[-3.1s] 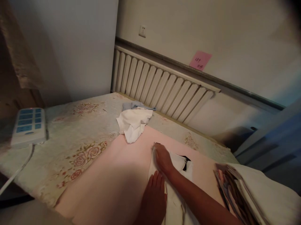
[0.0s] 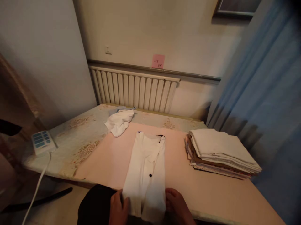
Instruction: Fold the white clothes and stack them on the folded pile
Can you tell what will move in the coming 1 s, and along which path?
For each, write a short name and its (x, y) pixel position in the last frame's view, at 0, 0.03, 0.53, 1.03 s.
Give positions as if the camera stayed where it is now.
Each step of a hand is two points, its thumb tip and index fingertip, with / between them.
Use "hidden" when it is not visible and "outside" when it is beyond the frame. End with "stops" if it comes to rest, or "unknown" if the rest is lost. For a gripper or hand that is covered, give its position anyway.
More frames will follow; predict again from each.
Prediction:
left hand: (125, 196)/(123, 190) (125, 197)/(123, 191) (124, 199)/(121, 193) (121, 203)/(127, 191)
right hand: (164, 194)/(163, 195) (164, 194)/(163, 195) (166, 204)/(162, 196) (162, 207)/(158, 199)

